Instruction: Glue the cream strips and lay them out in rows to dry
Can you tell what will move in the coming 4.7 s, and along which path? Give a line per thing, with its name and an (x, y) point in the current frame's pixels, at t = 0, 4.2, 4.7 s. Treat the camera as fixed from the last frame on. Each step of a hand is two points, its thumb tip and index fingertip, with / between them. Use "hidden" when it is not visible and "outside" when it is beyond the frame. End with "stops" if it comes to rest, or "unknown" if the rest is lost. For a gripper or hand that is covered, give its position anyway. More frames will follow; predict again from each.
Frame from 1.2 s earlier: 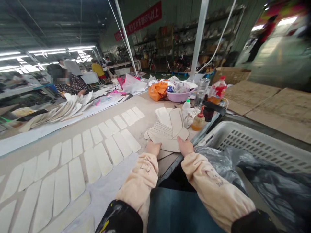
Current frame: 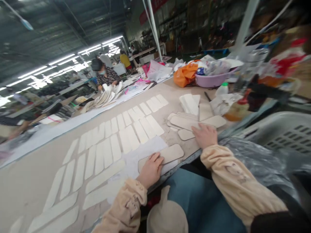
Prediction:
right hand: (196, 133)/(194, 128) (161, 151)/(162, 154) (167, 153)/(168, 152)

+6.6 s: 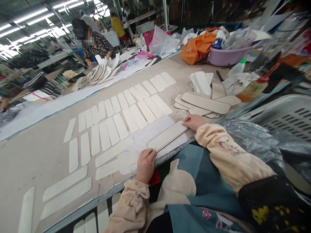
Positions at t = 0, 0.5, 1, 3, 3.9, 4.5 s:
left hand: (155, 155)/(157, 152) (154, 156)/(157, 152) (154, 155)/(157, 152) (153, 154)/(155, 152) (160, 157)/(158, 145) (159, 159)/(157, 144)
right hand: (183, 124)/(185, 123) (184, 124)/(185, 123) (183, 124)/(185, 123) (177, 133)/(175, 120) (178, 133)/(176, 121) (184, 125)/(183, 116)

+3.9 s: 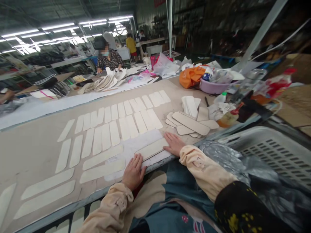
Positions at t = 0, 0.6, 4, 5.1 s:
beige dark-edged oblong panel: (152, 150) (157, 155) (180, 89) hidden
cream strip: (152, 149) (157, 154) (179, 89) hidden
left hand: (145, 167)/(144, 155) (143, 169)/(144, 154) (132, 158)/(132, 165) (63, 173)/(65, 175)
right hand: (164, 147)/(165, 135) (170, 140)/(171, 132) (176, 90)/(177, 90) unknown

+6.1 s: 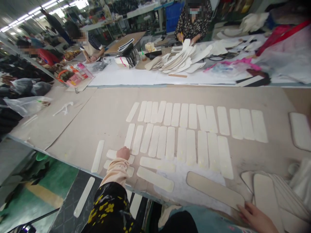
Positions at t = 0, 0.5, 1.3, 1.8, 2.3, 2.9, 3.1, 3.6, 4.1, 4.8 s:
beige dark-edged oblong panel: (215, 190) (215, 188) outside outside (282, 219) (265, 212) (265, 212) (263, 210) (264, 208) (273, 211)
cream strip: (129, 135) (135, 139) (225, 219) (212, 192) (209, 187) (207, 186) stops
left hand: (128, 151)/(128, 153) (125, 153)/(123, 153) (221, 229)/(211, 230) (187, 181)/(184, 183) (184, 173)/(183, 176) (181, 173)/(180, 172) (185, 179)/(181, 175) stops
right hand: (238, 204)/(245, 214) (236, 194)/(240, 199) (235, 181)/(220, 175) (237, 198)/(240, 197) (233, 194)/(236, 195) (233, 195)/(235, 194) (234, 195)/(234, 193) (234, 195)/(234, 192) (234, 194)/(234, 192) (221, 197)/(216, 184)

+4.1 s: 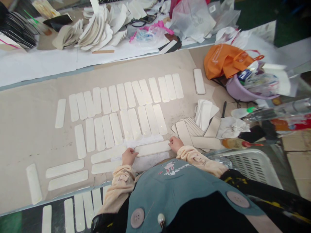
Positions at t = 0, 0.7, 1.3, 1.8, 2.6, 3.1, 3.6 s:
beige dark-edged oblong panel: (153, 149) (149, 149) (153, 149) (160, 156) (169, 192) hidden (163, 176)
left hand: (137, 153)/(134, 152) (137, 153)/(134, 152) (137, 153)/(134, 151) (141, 155)/(137, 154) (134, 141)/(138, 140) (144, 134)/(147, 131) (141, 131)/(148, 128)
right hand: (170, 144)/(170, 142) (158, 151)/(155, 144) (166, 154)/(162, 142) (169, 145)/(167, 141) (156, 145)/(157, 146) (155, 139)/(158, 142) (156, 136)/(160, 142)

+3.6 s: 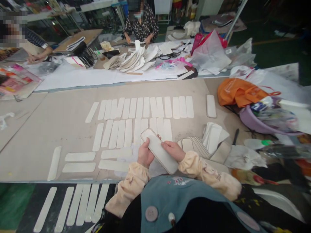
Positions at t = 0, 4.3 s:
beige dark-edged oblong panel: (188, 146) (169, 161)
left hand: (149, 138)/(156, 137) (108, 199)/(107, 200)
right hand: (162, 145)/(164, 151) (179, 162)/(183, 167)

